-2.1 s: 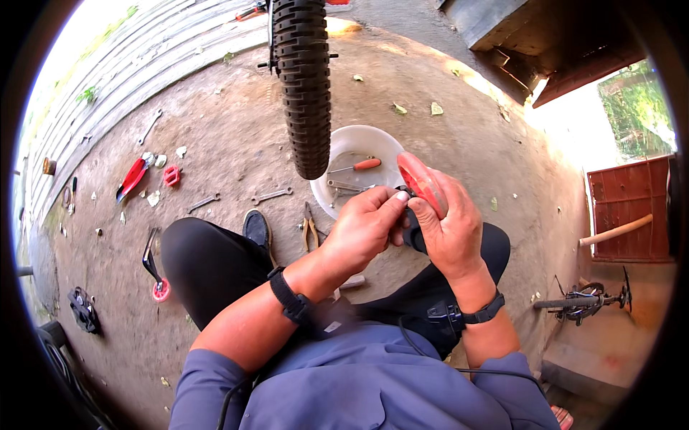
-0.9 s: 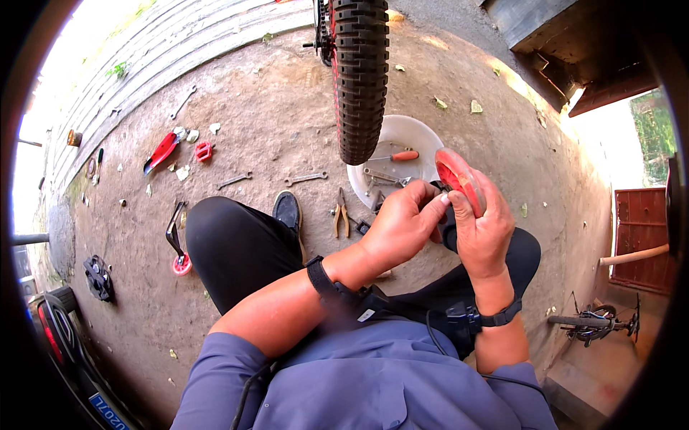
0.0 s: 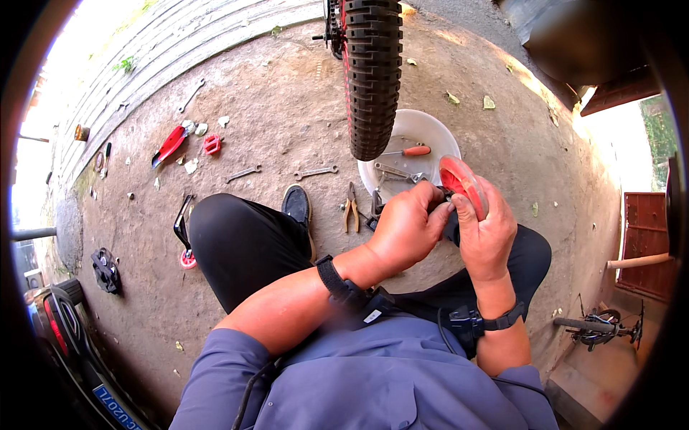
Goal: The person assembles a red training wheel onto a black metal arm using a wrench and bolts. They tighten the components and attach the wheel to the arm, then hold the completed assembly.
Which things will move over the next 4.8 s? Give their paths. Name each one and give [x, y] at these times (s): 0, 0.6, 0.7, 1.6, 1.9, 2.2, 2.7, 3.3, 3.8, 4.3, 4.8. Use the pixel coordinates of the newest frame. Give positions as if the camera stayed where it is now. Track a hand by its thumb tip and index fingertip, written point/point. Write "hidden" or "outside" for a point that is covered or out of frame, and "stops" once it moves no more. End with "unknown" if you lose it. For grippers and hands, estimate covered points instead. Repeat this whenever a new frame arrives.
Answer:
red training wheel on black metal arm: [461, 191] [464, 188] [464, 189] [459, 189] [461, 186] [454, 190] [408, 200] [395, 202] [394, 205] [387, 200] [376, 196]
silver combination wrench: hidden hidden hidden hidden hidden hidden hidden [238, 220] [242, 222] [246, 222] [256, 224]
left hand: [447, 208]/[439, 207] [454, 196]/[448, 210] [453, 197]/[450, 214] [449, 209]/[440, 205] [449, 204]/[439, 202] [423, 212]/[408, 220] [167, 188]/[177, 187] [255, 237]/[254, 241] [256, 242]/[246, 238] [253, 236]/[243, 232] [261, 232]/[254, 236]
right hand: [457, 196]/[472, 176] [466, 190]/[474, 170] [459, 192]/[475, 175] [460, 192]/[472, 177] [458, 190]/[470, 174] [452, 193]/[463, 172] [415, 205]/[419, 187] [407, 205]/[401, 187] [404, 193]/[406, 185] [396, 187]/[399, 186] [385, 183]/[387, 182]

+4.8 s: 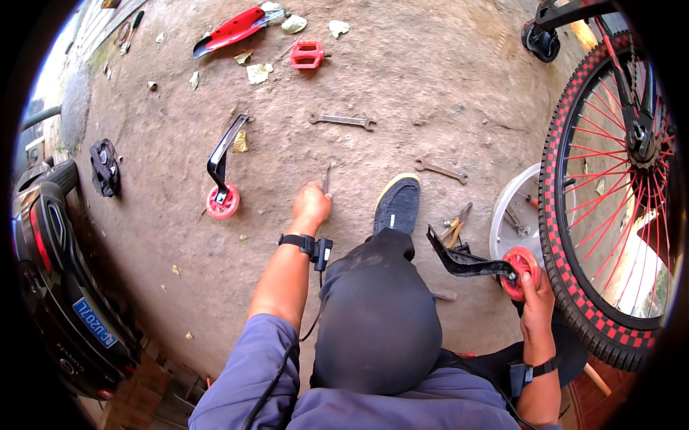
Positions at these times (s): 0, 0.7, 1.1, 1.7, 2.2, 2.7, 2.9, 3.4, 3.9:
red training wheel on black metal arm: [508, 271] [496, 260] [498, 248] [489, 239] [484, 235] [482, 225] [481, 222] [481, 222] [475, 219]
silver combination wrench: [326, 183] [354, 179] [380, 185] [388, 190] [420, 201] [465, 215] [466, 214] [463, 215] hidden
left hand: [329, 196]/[317, 194] [343, 192]/[347, 186] [363, 184]/[374, 184] [368, 190]/[380, 187] [389, 211]/[400, 196] [430, 197]/[443, 199] [428, 201]/[444, 202] [426, 203]/[441, 203] unknown
right hand: [527, 273]/[523, 261] [513, 261]/[511, 251] [519, 249]/[514, 239] [511, 241]/[505, 232] [506, 232]/[497, 221] [492, 220]/[483, 211] stops

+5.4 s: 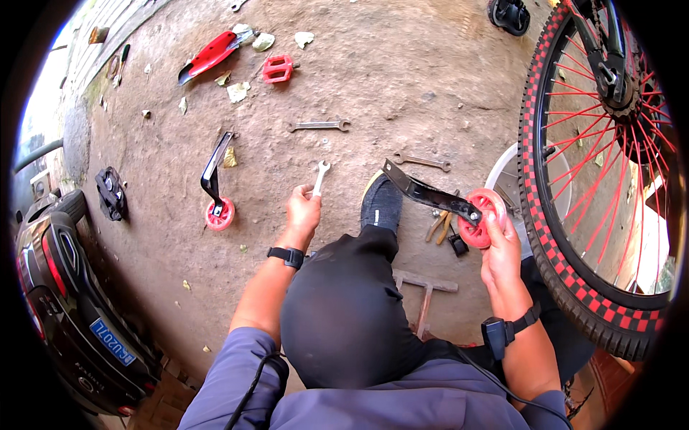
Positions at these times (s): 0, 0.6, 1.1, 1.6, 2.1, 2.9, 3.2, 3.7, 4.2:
red training wheel on black metal arm: [469, 214] [471, 216] [477, 221] [474, 218] [469, 217] [462, 201] [459, 197] [458, 191] [459, 191]
silver combination wrench: [319, 183] [324, 187] [326, 196] [326, 196] [326, 196] hidden hidden hidden hidden
large double open-ended wrench: [320, 126] [320, 126] [320, 126] [322, 159] [315, 173] [410, 174] [413, 180] [419, 177] [419, 176]
left hand: [318, 195]/[311, 188] [327, 207]/[321, 199] [322, 163]/[319, 149] [322, 152]/[325, 147] [315, 169]/[316, 165] [404, 182]/[398, 170] [409, 194]/[407, 184] [405, 187]/[403, 175] [406, 181]/[399, 170]
right hand: [491, 212]/[487, 202] [492, 214]/[487, 205] [498, 221]/[492, 212] [496, 218]/[489, 210] [490, 215]/[484, 207] [480, 194]/[471, 189] [475, 192]/[466, 186] [473, 186]/[465, 178] [475, 186]/[466, 177]

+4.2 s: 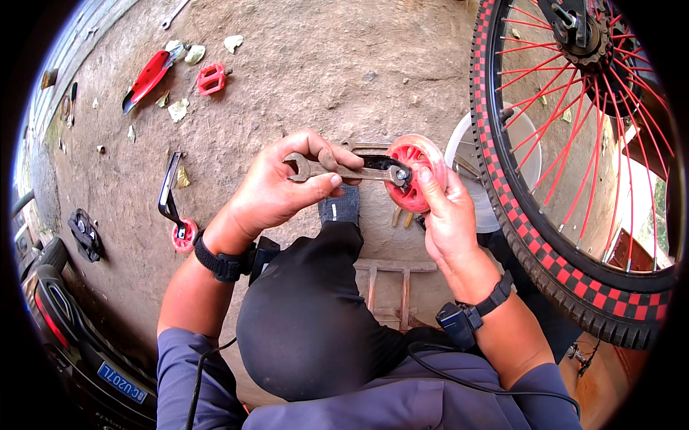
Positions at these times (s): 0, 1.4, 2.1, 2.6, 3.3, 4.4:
red training wheel on black metal arm: [409, 173] [409, 166] [411, 166] [413, 167] [415, 169] [425, 211]
large double open-ended wrench: [347, 171] hidden [342, 162] [351, 167] [354, 171] [216, 166]
right hand: [426, 166]/[415, 157] [412, 170]/[415, 152] [418, 167]/[418, 151] [425, 167]/[421, 152] [429, 166]/[422, 154] [426, 229]/[435, 197]

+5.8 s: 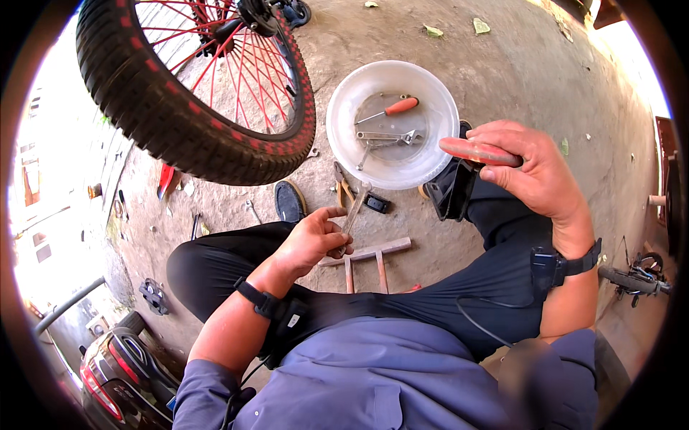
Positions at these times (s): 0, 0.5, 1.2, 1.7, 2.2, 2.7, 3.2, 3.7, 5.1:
red training wheel on black metal arm: [474, 157] [474, 153] [437, 195] [383, 251] [380, 250] [372, 232] [354, 228] [360, 228] [399, 262]
large double open-ended wrench: [352, 216] [348, 235] [344, 211] [357, 220] [353, 227] [339, 222] [319, 211] [323, 209] [347, 245]
small silver open-ended wrench: [382, 145] [382, 145] [382, 145] [382, 145] [382, 145] [382, 145] [382, 145] [384, 148] [540, 291]
left hand: [347, 235]/[347, 217] [353, 262]/[360, 252] [363, 228]/[362, 224] [372, 226]/[386, 225] [370, 240]/[384, 226] [354, 225]/[366, 215] [337, 216]/[348, 209] [342, 218]/[352, 209] [360, 246]/[391, 245]
right hand: [491, 177]/[478, 147] [491, 170]/[478, 143] [456, 213]/[437, 188] [409, 262]/[375, 250] [397, 269]/[374, 259] [421, 150]/[417, 140] [397, 152]/[396, 149] [396, 151]/[395, 149] [549, 279]/[539, 267]

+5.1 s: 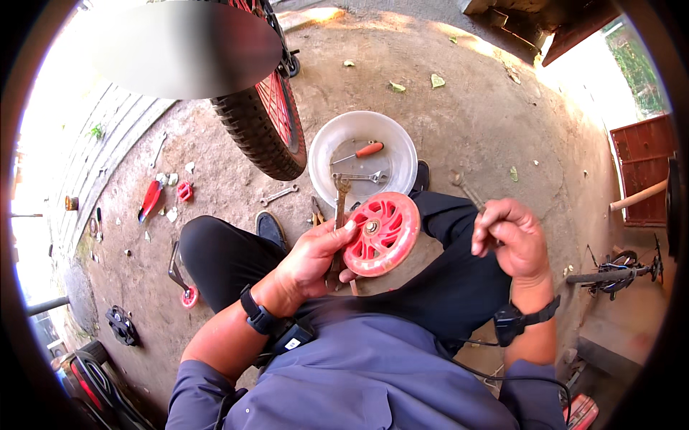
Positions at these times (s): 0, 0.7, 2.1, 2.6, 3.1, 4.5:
red training wheel on black metal arm: [379, 233] [365, 231] [362, 284] [328, 213] [313, 209] [328, 232]
large double open-ended wrench: [339, 223] [322, 229] [381, 186] [469, 232] [409, 259] [381, 289]
small silver open-ended wrench: [476, 201] [451, 217] [397, 148] [384, 249] [387, 247] [396, 248]
left hand: [350, 219]/[372, 223] [326, 226]/[357, 225] [344, 269]/[362, 251] [296, 221]/[326, 210] [290, 223]/[314, 212] [295, 248]/[329, 221]
right hand: [493, 224]/[482, 215] [437, 254]/[433, 229] [423, 171]/[425, 168] [436, 237]/[430, 225] [387, 262]/[375, 254] [380, 292]/[371, 255]

